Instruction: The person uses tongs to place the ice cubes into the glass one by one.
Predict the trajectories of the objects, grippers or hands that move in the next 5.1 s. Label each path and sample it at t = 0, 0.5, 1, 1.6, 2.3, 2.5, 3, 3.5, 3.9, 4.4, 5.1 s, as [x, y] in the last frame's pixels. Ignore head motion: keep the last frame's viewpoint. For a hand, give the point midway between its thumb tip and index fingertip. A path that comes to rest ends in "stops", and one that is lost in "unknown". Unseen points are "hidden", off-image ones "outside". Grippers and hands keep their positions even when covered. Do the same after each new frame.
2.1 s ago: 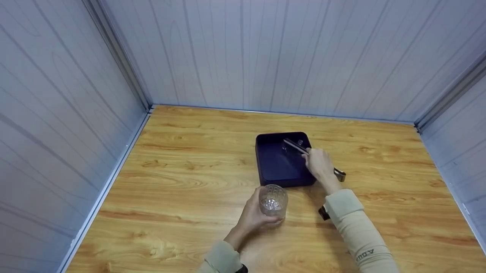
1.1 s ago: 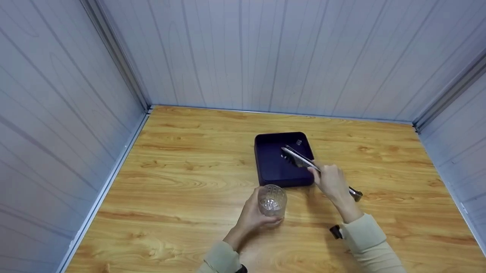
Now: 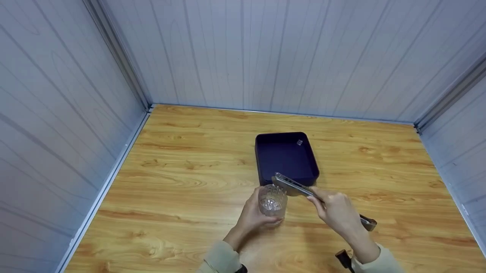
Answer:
metal tongs: [318, 199] [318, 204] [317, 202] [320, 192] [322, 181] [322, 178] [319, 169] [317, 165] [314, 162] [313, 159] [312, 156]
right hand: [306, 194] [304, 200] [305, 197] [308, 186] [312, 175] [312, 173] [310, 171] [307, 167] [306, 161] [304, 156] [303, 152]

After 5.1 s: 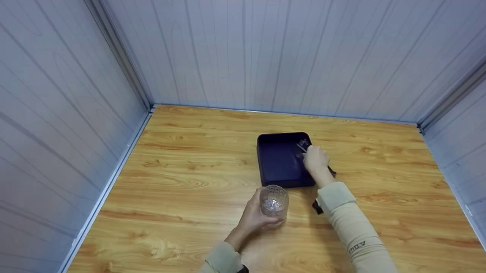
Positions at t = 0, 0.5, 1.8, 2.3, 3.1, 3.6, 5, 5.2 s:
metal tongs: [314, 156] [314, 157] [318, 156] [320, 156] [326, 168] [328, 178] [320, 212] [320, 214]
clear ice cube: [301, 143] [301, 143] [297, 142] [295, 140] [297, 147] [293, 153] [274, 187] [272, 189]
right hand: [305, 152] [306, 151] [310, 151] [312, 153] [319, 165] [320, 173] [308, 206] [308, 208]

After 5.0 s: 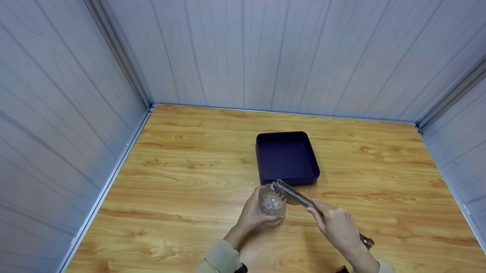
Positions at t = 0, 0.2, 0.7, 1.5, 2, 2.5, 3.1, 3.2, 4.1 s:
metal tongs: [318, 211] [318, 212] [317, 214] [320, 209] [325, 205] [335, 198] [346, 189] [346, 188] [350, 183]
clear ice cube: [273, 186] [271, 188] [270, 196] hidden hidden hidden hidden hidden hidden
right hand: [306, 204] [306, 206] [305, 207] [310, 202] [316, 197] [327, 189] [338, 182] [340, 181] [346, 177]

